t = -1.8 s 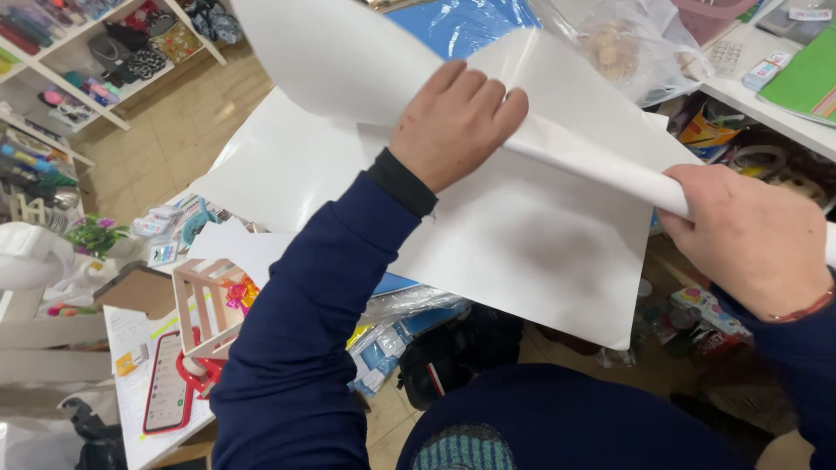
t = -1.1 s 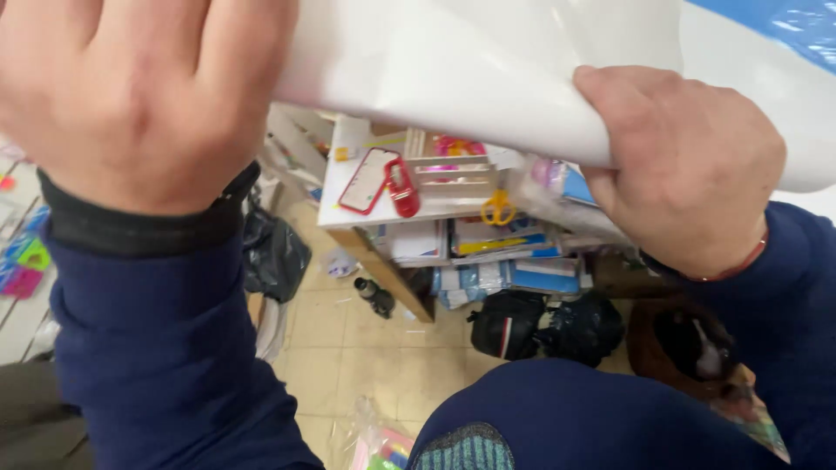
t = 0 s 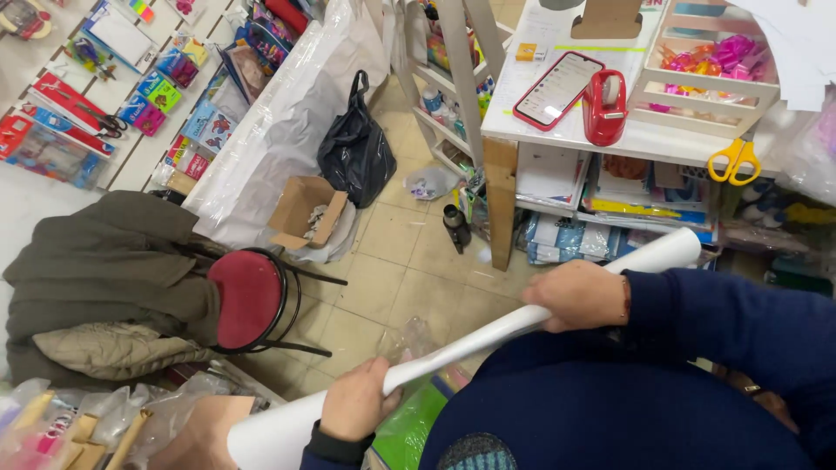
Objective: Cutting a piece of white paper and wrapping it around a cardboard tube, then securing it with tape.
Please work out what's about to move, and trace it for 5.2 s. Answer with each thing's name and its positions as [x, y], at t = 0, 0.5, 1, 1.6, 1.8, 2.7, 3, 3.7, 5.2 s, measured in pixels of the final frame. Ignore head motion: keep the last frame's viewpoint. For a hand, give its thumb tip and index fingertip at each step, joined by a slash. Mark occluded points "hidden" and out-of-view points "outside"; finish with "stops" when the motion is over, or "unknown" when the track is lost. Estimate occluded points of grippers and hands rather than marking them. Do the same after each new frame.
large glossy white paper sheet: [457, 350] [545, 337] [589, 343] [594, 342] [588, 335] [603, 338] [603, 341] [579, 344] [585, 334]
left hand: [397, 389]/[382, 374] [469, 351]/[454, 339] [478, 352]/[478, 336] [538, 345]/[542, 319] [499, 339]/[506, 315] [526, 348]/[532, 323] [514, 349]/[523, 326] [469, 360]/[481, 340] [508, 339]/[523, 318]
right hand: [550, 328]/[538, 310] [628, 350]/[611, 320] [642, 362]/[633, 335] [667, 374]/[650, 355] [709, 373]/[687, 354] [679, 366]/[660, 343] [692, 367]/[670, 343] [653, 369]/[639, 339] [687, 362]/[671, 342]

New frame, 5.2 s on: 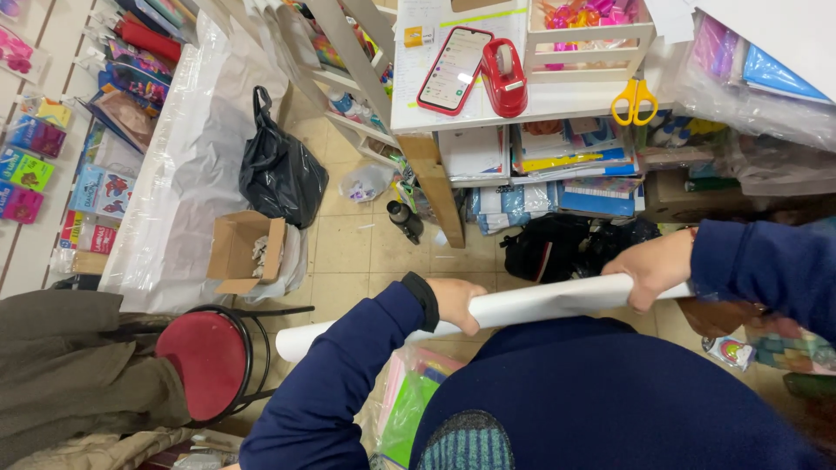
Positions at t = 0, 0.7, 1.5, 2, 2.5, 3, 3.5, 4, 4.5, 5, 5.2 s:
large glossy white paper sheet: [542, 303] [560, 315] [548, 316] [568, 318] [606, 333] [654, 328] [632, 331] [576, 314] [533, 291] [499, 278] [504, 279]
left hand: [475, 330]/[484, 304] [496, 346]/[502, 315] [497, 340]/[502, 310] [507, 337]/[518, 310] [538, 325]/[552, 300] [581, 339]/[588, 319] [572, 339]/[573, 318] [519, 314]/[523, 299] [502, 299]/[505, 281] [458, 293]/[460, 279] [470, 294]/[471, 281]
right hand: [634, 301]/[616, 287] [642, 333]/[624, 312] [645, 342]/[617, 328] [690, 363]/[660, 351] [697, 381]/[678, 370] [721, 357]/[712, 338] [709, 354]/[704, 334] [636, 340]/[626, 315] [572, 302]/[571, 281] [769, 223]/[742, 197] [735, 204]/[687, 187]

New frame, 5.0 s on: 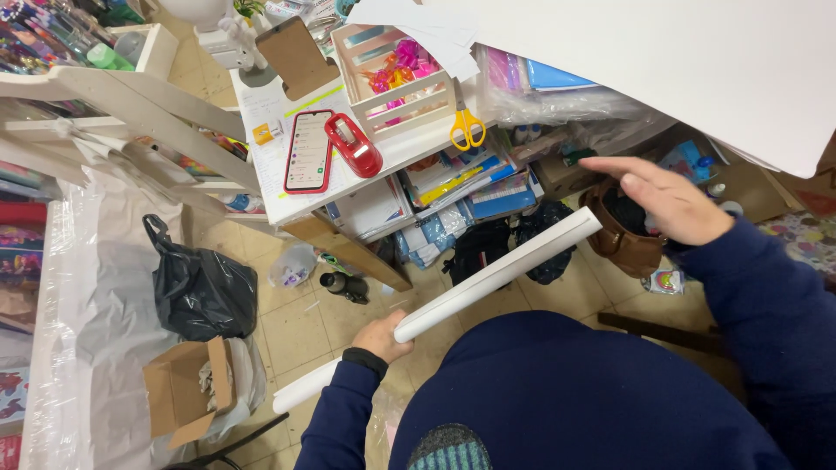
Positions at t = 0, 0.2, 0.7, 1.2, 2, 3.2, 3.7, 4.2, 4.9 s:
large glossy white paper sheet: [441, 308] [446, 307] [313, 285] [290, 382] [204, 331] [279, 345] [313, 383] [269, 443] [176, 464]
small white paper strip: hidden hidden hidden hidden hidden [348, 327] [289, 407] [282, 443] [176, 445]
left hand: [409, 339]/[406, 325] [421, 336]/[417, 323] [335, 272]/[317, 268] [273, 376]/[259, 377] [264, 323]/[253, 321] [291, 337]/[268, 342] [336, 400]/[307, 417] [300, 444]/[251, 464] [190, 450]/outside
right hand: [615, 183]/[590, 167] [582, 180]/[544, 176] [616, 158]/[570, 154] [526, 188]/[492, 193] [457, 36]/[467, 21] [365, 309]/[342, 314] [299, 402]/[276, 405] [269, 441]/[246, 464] [170, 446]/[175, 438]

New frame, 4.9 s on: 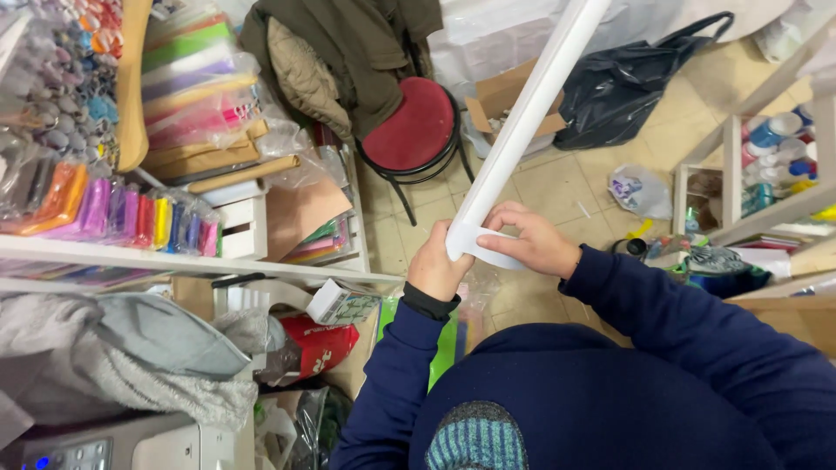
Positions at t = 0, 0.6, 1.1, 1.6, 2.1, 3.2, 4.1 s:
large glossy white paper sheet: [464, 235] [422, 241] [378, 305] [305, 445] outside outside [292, 445]
small white paper strip: [483, 245] [448, 246] [405, 301] [318, 421] outside outside [302, 453]
left hand: [474, 249]/[456, 224] [449, 282]/[453, 258] [402, 353]/[418, 336] [316, 457]/[317, 436] outside outside/[307, 468] [309, 458]/[303, 440]
right hand: [484, 244]/[489, 241] [455, 251]/[455, 241] [404, 305]/[405, 296] [319, 430]/[323, 415] outside [293, 469]/[251, 460] [302, 439]/[283, 434]

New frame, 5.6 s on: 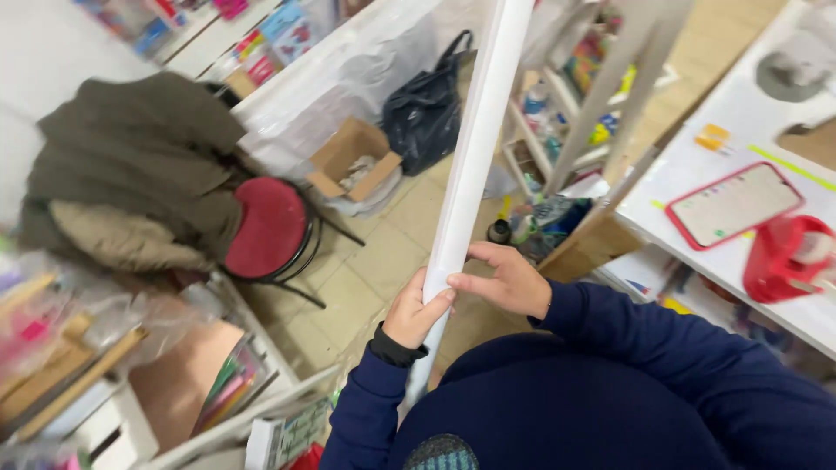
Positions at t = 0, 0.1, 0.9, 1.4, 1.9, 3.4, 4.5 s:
large glossy white paper sheet: [444, 268] [475, 263] [703, 207] [784, 205] [830, 234] [819, 260] [787, 278]
small white paper strip: [440, 285] [467, 278] [681, 215] [768, 205] [822, 232] [808, 257] [779, 274]
left hand: [449, 294]/[449, 278] [475, 289]/[476, 269] [674, 234]/[686, 225] [757, 214]/[760, 217] [811, 239]/[810, 238] [792, 262]/[807, 257] [763, 275]/[779, 271]
right hand: [455, 283]/[445, 260] [494, 282]/[484, 256] [810, 322]/[817, 311] [786, 315]/[772, 315] [752, 287]/[780, 310] [793, 318]/[781, 313] [789, 341]/[781, 335]

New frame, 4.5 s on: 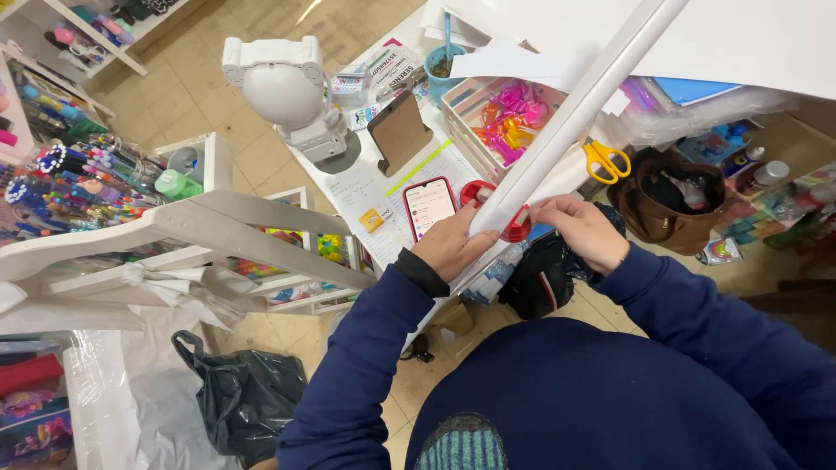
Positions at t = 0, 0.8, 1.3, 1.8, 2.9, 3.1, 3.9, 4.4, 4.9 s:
large glossy white paper sheet: [496, 215] [496, 216] [449, 221] [450, 229] [476, 240] [471, 241] [465, 214] [481, 213] [483, 210]
small white paper strip: [492, 219] [492, 221] [446, 229] [449, 240] [472, 251] [467, 257] [463, 225] [478, 220] [480, 217]
left hand: [494, 234]/[488, 214] [493, 236]/[481, 209] [453, 242]/[459, 238] [457, 252]/[456, 240] [468, 277]/[483, 263] [453, 283]/[481, 290] [484, 242]/[467, 212] [494, 240]/[455, 199] [493, 236]/[455, 197]
right hand: [540, 211]/[533, 211] [543, 228]/[548, 237] [501, 239]/[501, 239] [467, 238]/[475, 239] [473, 275]/[460, 218] [474, 249]/[462, 213] [507, 214]/[511, 209] [504, 211]/[507, 218] [531, 212]/[526, 214]

